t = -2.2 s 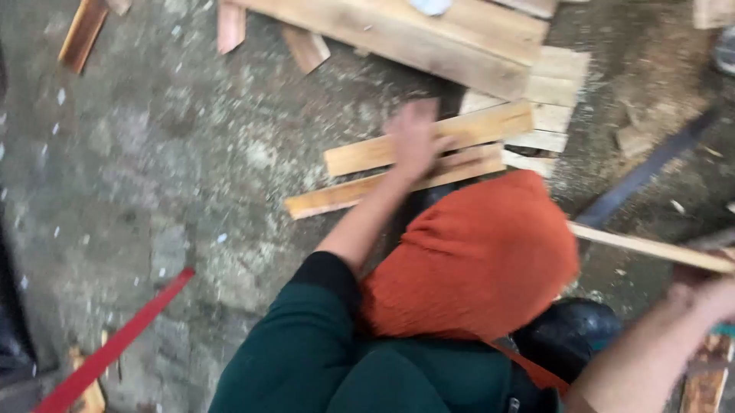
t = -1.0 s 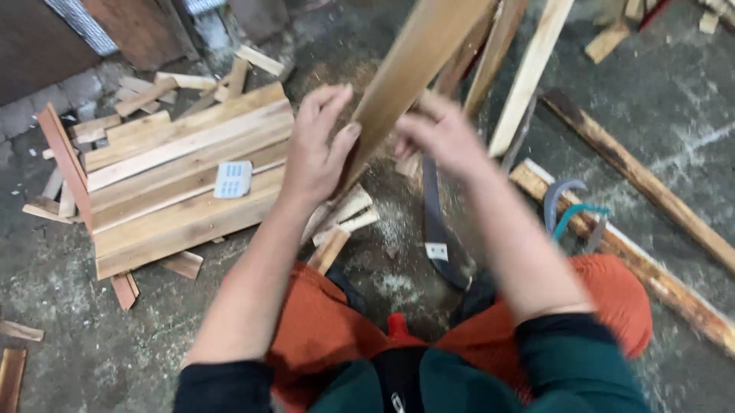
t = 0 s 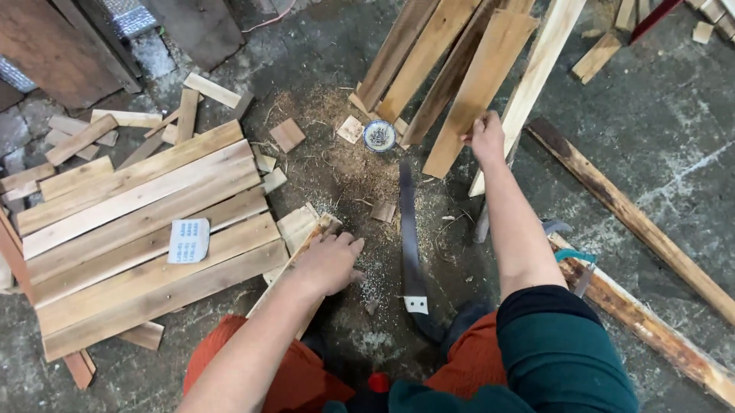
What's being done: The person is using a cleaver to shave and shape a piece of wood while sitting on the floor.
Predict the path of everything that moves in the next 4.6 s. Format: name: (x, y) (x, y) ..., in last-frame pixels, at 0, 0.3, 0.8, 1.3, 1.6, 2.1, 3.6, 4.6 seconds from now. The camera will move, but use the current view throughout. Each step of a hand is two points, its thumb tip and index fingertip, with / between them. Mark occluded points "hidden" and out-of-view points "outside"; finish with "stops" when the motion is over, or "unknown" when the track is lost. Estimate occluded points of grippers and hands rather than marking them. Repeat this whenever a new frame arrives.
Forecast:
flat brown wooden plank: (480, 94) (470, 87) (447, 153) stops
teal-framed hacksaw: (577, 266) (577, 266) (577, 266) (577, 266) (577, 266) (577, 266) (586, 337) (505, 217)
left hand: (363, 278)/(363, 245) (362, 270)/(361, 238) (363, 260)/(363, 253) (422, 313)/(431, 284) outside outside/(397, 375) (309, 351)/(298, 315) (321, 337)/(309, 306)
right hand: (481, 118)/(477, 118) (474, 116)/(472, 116) (470, 121)/(495, 108) (484, 135)/(502, 114) (511, 190)/(500, 169) unknown

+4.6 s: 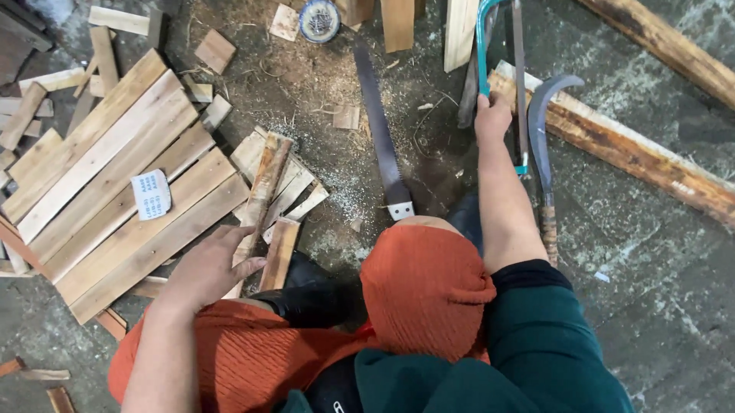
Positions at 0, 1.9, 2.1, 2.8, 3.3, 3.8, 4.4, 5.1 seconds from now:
rough bark-edged wood piece: (255, 212) (117, 228) (91, 236) (65, 249) (100, 246) (110, 239) (114, 251) (106, 251)
hooked cleaver with long wooden handle: (547, 195) (481, 159) (307, 252) (217, 328) (241, 281) (208, 318) (244, 295) (238, 314)
teal-framed hacksaw: (503, 86) (448, 151) stops
left hand: (266, 261)/(254, 231) (90, 230)/(48, 234) (50, 250)/(11, 255) outside outside outside outside outside
right hand: (482, 93)/(491, 91) (432, 80)/(439, 101) (219, 207)/(222, 195) (73, 316)/(91, 254) (180, 302)/(204, 284) (165, 372)/(187, 336) (202, 320)/(212, 284) (203, 360)/(207, 326)

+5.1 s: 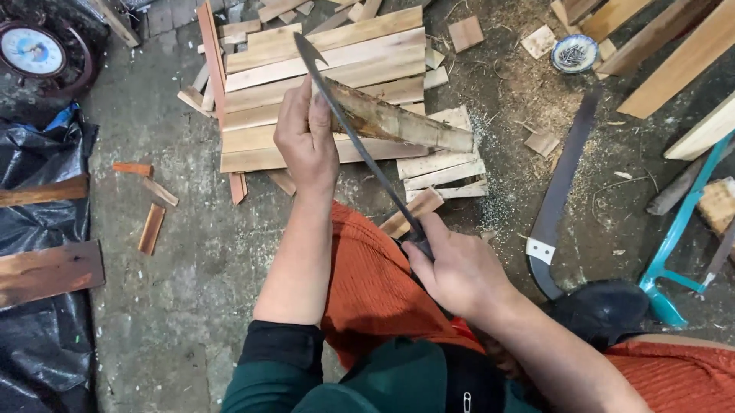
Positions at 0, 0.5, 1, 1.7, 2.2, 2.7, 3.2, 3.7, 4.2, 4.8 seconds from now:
rough bark-edged wood piece: (388, 122) (390, 121) (396, 117) (399, 114) (406, 101) (405, 118) (407, 127) (405, 126) (406, 126) (407, 120)
hooked cleaver with long wooden handle: (419, 235) (414, 235) (414, 233) (418, 235) (432, 216) (440, 208) (424, 229) (451, 208) (430, 236) (448, 212)
left hand: (317, 100)/(317, 74) (311, 100)/(312, 70) (312, 97)/(321, 77) (321, 93)/(327, 79) (332, 76)/(338, 83) (340, 98)/(343, 108) (336, 99)/(338, 107) (332, 104)/(337, 110) (328, 101)/(333, 110) (331, 97)/(330, 98)
right hand: (408, 246)/(416, 225) (406, 251)/(422, 236) (410, 249)/(422, 231) (410, 245)/(424, 230) (426, 240)/(427, 227) (426, 217)/(431, 209) (421, 232)/(432, 198) (436, 213)/(446, 209) (421, 237)/(436, 209) (433, 222)/(444, 208)

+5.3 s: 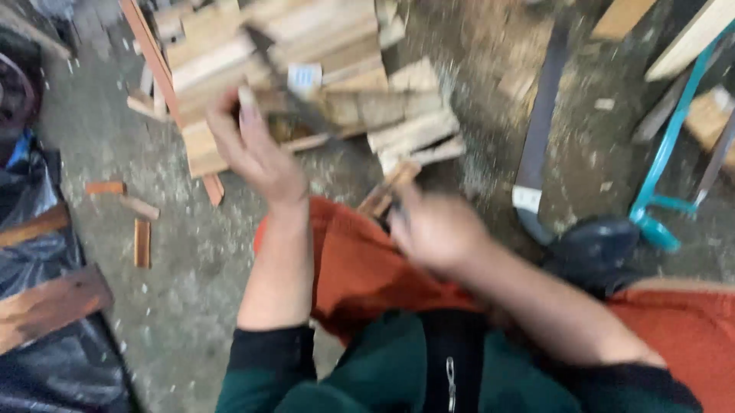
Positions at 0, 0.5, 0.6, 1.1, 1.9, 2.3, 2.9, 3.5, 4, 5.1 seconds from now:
rough bark-edged wood piece: (339, 112) (337, 120) (336, 112) (331, 103) (334, 97) (327, 109) (322, 95) (327, 94) (332, 98) (322, 107)
hooked cleaver with long wooden handle: (396, 206) (429, 179) (425, 173) (434, 175) (430, 167) (415, 184) (445, 164) (433, 167) (448, 169) (427, 179)
left hand: (240, 114)/(243, 94) (240, 106)/(244, 94) (237, 109)/(240, 95) (222, 96)/(221, 68) (223, 73)/(230, 56) (214, 77)/(224, 59) (211, 73)/(220, 55) (224, 80)/(233, 59) (235, 81)/(242, 58) (214, 75)/(219, 62)
right hand: (400, 214)/(402, 182) (419, 187)/(429, 177) (412, 194)/(423, 186) (416, 176)/(425, 169) (419, 171)/(424, 165) (404, 174)/(414, 168) (433, 166)/(438, 163) (425, 172)/(428, 163) (438, 169)/(440, 160) (417, 181)/(422, 172)

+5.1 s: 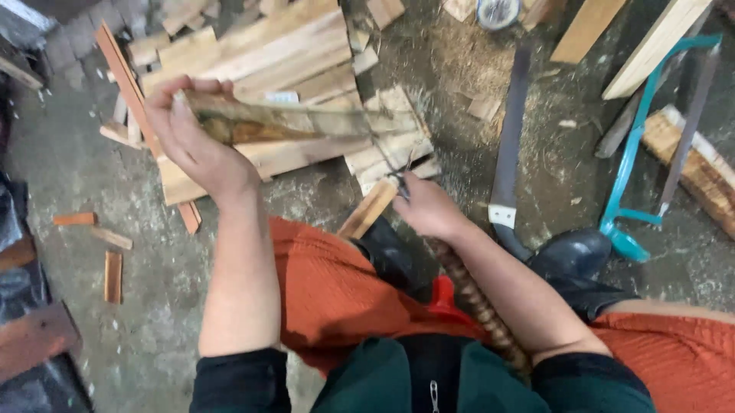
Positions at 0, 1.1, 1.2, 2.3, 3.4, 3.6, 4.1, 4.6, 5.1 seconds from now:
rough bark-edged wood piece: (293, 123) (299, 76) (248, 72) (187, 133) (196, 116) (245, 113) (339, 78) (365, 47) (392, 79)
hooked cleaver with long wooden handle: (405, 192) (412, 175) (427, 175) (458, 181) (455, 178) (419, 206) (460, 185) outside (589, 103)
left hand: (178, 94)/(183, 80) (300, 45)/(304, 48) (262, 50)/(272, 50) (85, 116)/(95, 99) (133, 87)/(157, 95) (208, 79)/(231, 96) (375, 113)/(350, 85) (358, 52)/(350, 25) (379, 73)/(384, 83)
right hand: (396, 194)/(401, 184) (409, 181)/(411, 178) (422, 181)/(428, 171) (447, 182)/(449, 181) (438, 187)/(443, 189) (406, 209)/(416, 214) (444, 190)/(457, 188) (681, 171)/(677, 164) (590, 112)/(591, 97)

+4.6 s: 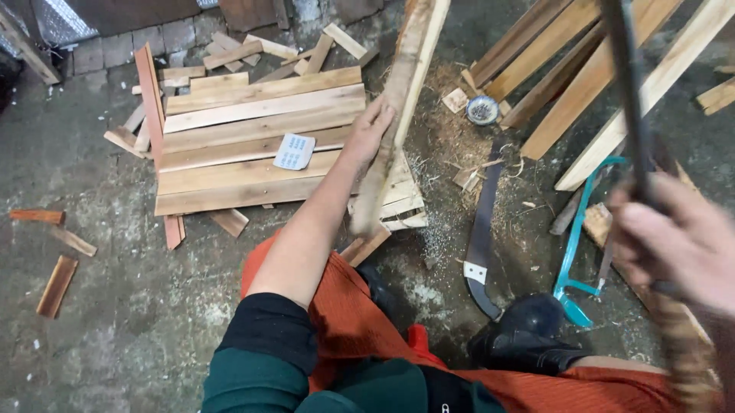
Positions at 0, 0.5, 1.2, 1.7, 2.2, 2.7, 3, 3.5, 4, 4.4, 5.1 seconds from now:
rough bark-edged wood piece: (396, 109) (418, 132) (388, 221) (372, 241) (364, 256) (341, 273) (336, 281) (332, 292) (353, 286) (346, 294) (336, 311)
hooked cleaver with long wooden handle: (645, 195) (553, 174) (447, 236) (470, 198) (475, 208) (459, 210) (468, 216) (461, 219) (453, 217) (460, 220) (455, 260)
left hand: (393, 110)/(387, 93) (411, 126)/(410, 134) (391, 180)/(397, 175) (386, 189)/(390, 180) (391, 248)/(381, 209) (367, 269)/(356, 228) (364, 284)/(354, 237) (369, 287)/(358, 237) (367, 303)/(367, 249) (364, 307)/(360, 256) (364, 311)/(360, 261)
right hand: (616, 215)/(613, 212) (554, 180)/(554, 171) (433, 240)/(444, 239) (458, 201)/(470, 204) (455, 210)/(467, 214) (453, 219)/(459, 225) (454, 216)/(465, 220) (450, 224)/(457, 225) (450, 220)/(463, 220) (460, 235)/(467, 219) (417, 216)/(438, 203)

